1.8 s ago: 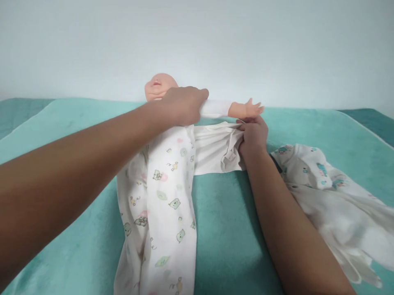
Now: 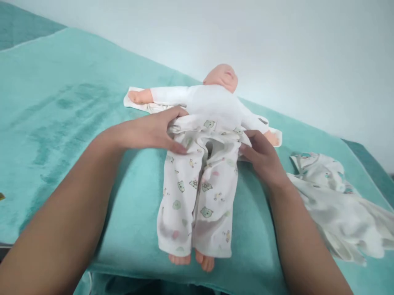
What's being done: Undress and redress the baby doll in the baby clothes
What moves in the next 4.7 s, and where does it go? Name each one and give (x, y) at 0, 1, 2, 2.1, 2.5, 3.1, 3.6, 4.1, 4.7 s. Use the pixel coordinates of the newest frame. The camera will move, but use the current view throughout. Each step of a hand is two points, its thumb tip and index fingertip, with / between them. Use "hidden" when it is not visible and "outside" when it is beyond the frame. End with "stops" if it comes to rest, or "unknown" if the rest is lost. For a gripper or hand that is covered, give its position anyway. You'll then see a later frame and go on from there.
baby doll: (211, 111) (211, 111) (211, 111) (211, 111) (211, 111) (211, 111) (210, 124) (196, 100) (92, 66)
baby pants with green and pink print: (202, 180) (201, 204) outside hidden hidden hidden (56, 259) stops
left hand: (189, 147)/(191, 127) (183, 188)/(180, 166) unknown
right hand: (235, 148)/(239, 142) (231, 195)/(228, 175) outside/(250, 242) outside/(257, 237) unknown

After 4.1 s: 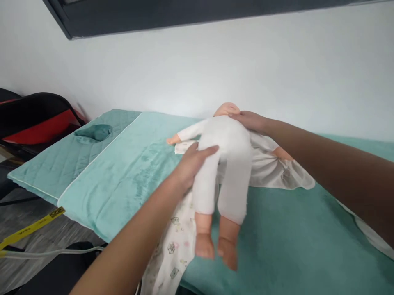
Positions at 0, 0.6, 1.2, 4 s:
baby doll: (224, 143) (165, 138) (164, 142) (164, 142)
baby pants with green and pink print: (175, 242) (175, 242) outside outside
baby shirt with green and pink print: (265, 168) (265, 168) (259, 197) hidden
baby shirt with teal print: (372, 234) (372, 234) (372, 234) outside
left hand: (219, 147)/(215, 145) (150, 150)/(148, 140) (224, 225)/(247, 205) outside
right hand: (227, 116)/(229, 121) (189, 118)/(192, 124) (249, 270)/(261, 265) outside

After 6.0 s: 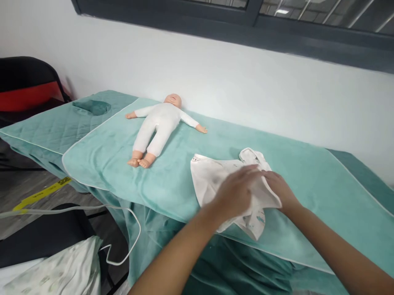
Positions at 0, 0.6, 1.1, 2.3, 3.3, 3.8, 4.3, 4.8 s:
baby shirt with teal print: (225, 188) (227, 191) (222, 187) (228, 164) (226, 156) stops
baby pants with teal print: (255, 193) (301, 192) (307, 191) stops
left hand: (243, 188)/(264, 175) (203, 165)/(204, 162) (221, 153)/(213, 156) (202, 141)/(205, 139) (206, 129)/(207, 124) (214, 142)/(215, 132) (214, 144)/(213, 136) (214, 146)/(212, 138)
right hand: (265, 188)/(255, 185) (275, 182)/(270, 177) (225, 159)/(233, 159) (263, 155)/(271, 156) (255, 143)/(250, 139) (227, 147)/(231, 137) (226, 146)/(230, 139) (236, 152)/(231, 148)

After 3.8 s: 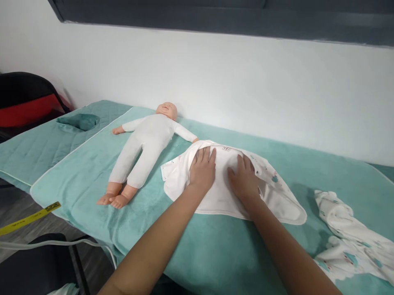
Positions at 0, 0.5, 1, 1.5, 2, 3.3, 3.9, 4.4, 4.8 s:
baby shirt with teal print: (225, 180) (223, 181) (226, 184) (227, 183) (227, 183) (214, 180) (214, 182) (219, 180) (218, 186)
left hand: (214, 165)/(214, 151) (214, 166)/(213, 154) (215, 167)/(212, 156) (214, 168)/(213, 157) (214, 169)/(215, 157) (171, 166)/(173, 164) (195, 207)/(203, 198) (190, 214)/(191, 216) (179, 207)/(186, 212)
right hand: (231, 169)/(237, 156) (229, 168)/(236, 156) (243, 181)/(236, 173) (274, 186)/(273, 189) (268, 172)/(264, 162) (222, 166)/(226, 158) (215, 171)/(214, 162) (203, 195)/(203, 178) (224, 229)/(221, 208)

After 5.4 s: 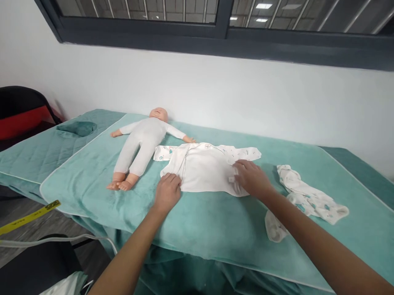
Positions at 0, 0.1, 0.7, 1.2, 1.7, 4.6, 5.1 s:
baby doll: (148, 134) (148, 134) (148, 134) (148, 134) (148, 134) (216, 163) (218, 166)
baby shirt with teal print: (207, 168) (207, 168) (210, 167) (209, 168) (208, 167) (242, 176) (242, 176)
left hand: (175, 185)/(179, 189) (175, 185)/(179, 189) (175, 183)/(179, 189) (175, 183)/(180, 188) (175, 183)/(180, 188) (208, 173)/(205, 167) (202, 180)/(202, 175)
right hand: (236, 176)/(232, 171) (238, 169)/(234, 167) (250, 155)/(250, 153) (259, 152)/(262, 151) (257, 159)/(258, 151) (209, 140)/(214, 134) unknown

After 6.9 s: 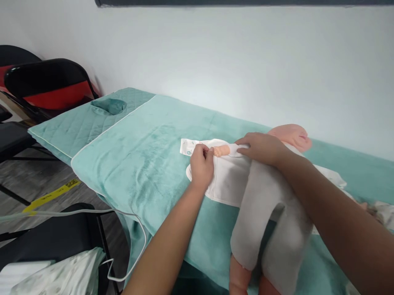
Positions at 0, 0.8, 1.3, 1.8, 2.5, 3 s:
baby doll: (280, 179) (276, 179) (274, 179) (271, 175) (255, 168) (256, 173)
baby shirt with teal print: (233, 177) (232, 182) (229, 181) (229, 180) (220, 170) (227, 151)
left hand: (210, 149)/(209, 153) (224, 157)/(224, 161) (213, 149)/(210, 147) (217, 151)/(215, 151) (222, 148)/(221, 148) (262, 158)/(263, 162)
right hand: (239, 149)/(234, 147) (237, 149)/(232, 147) (302, 151)/(292, 153) (311, 169)/(297, 188) (277, 173)/(282, 167) (274, 176)/(272, 170)

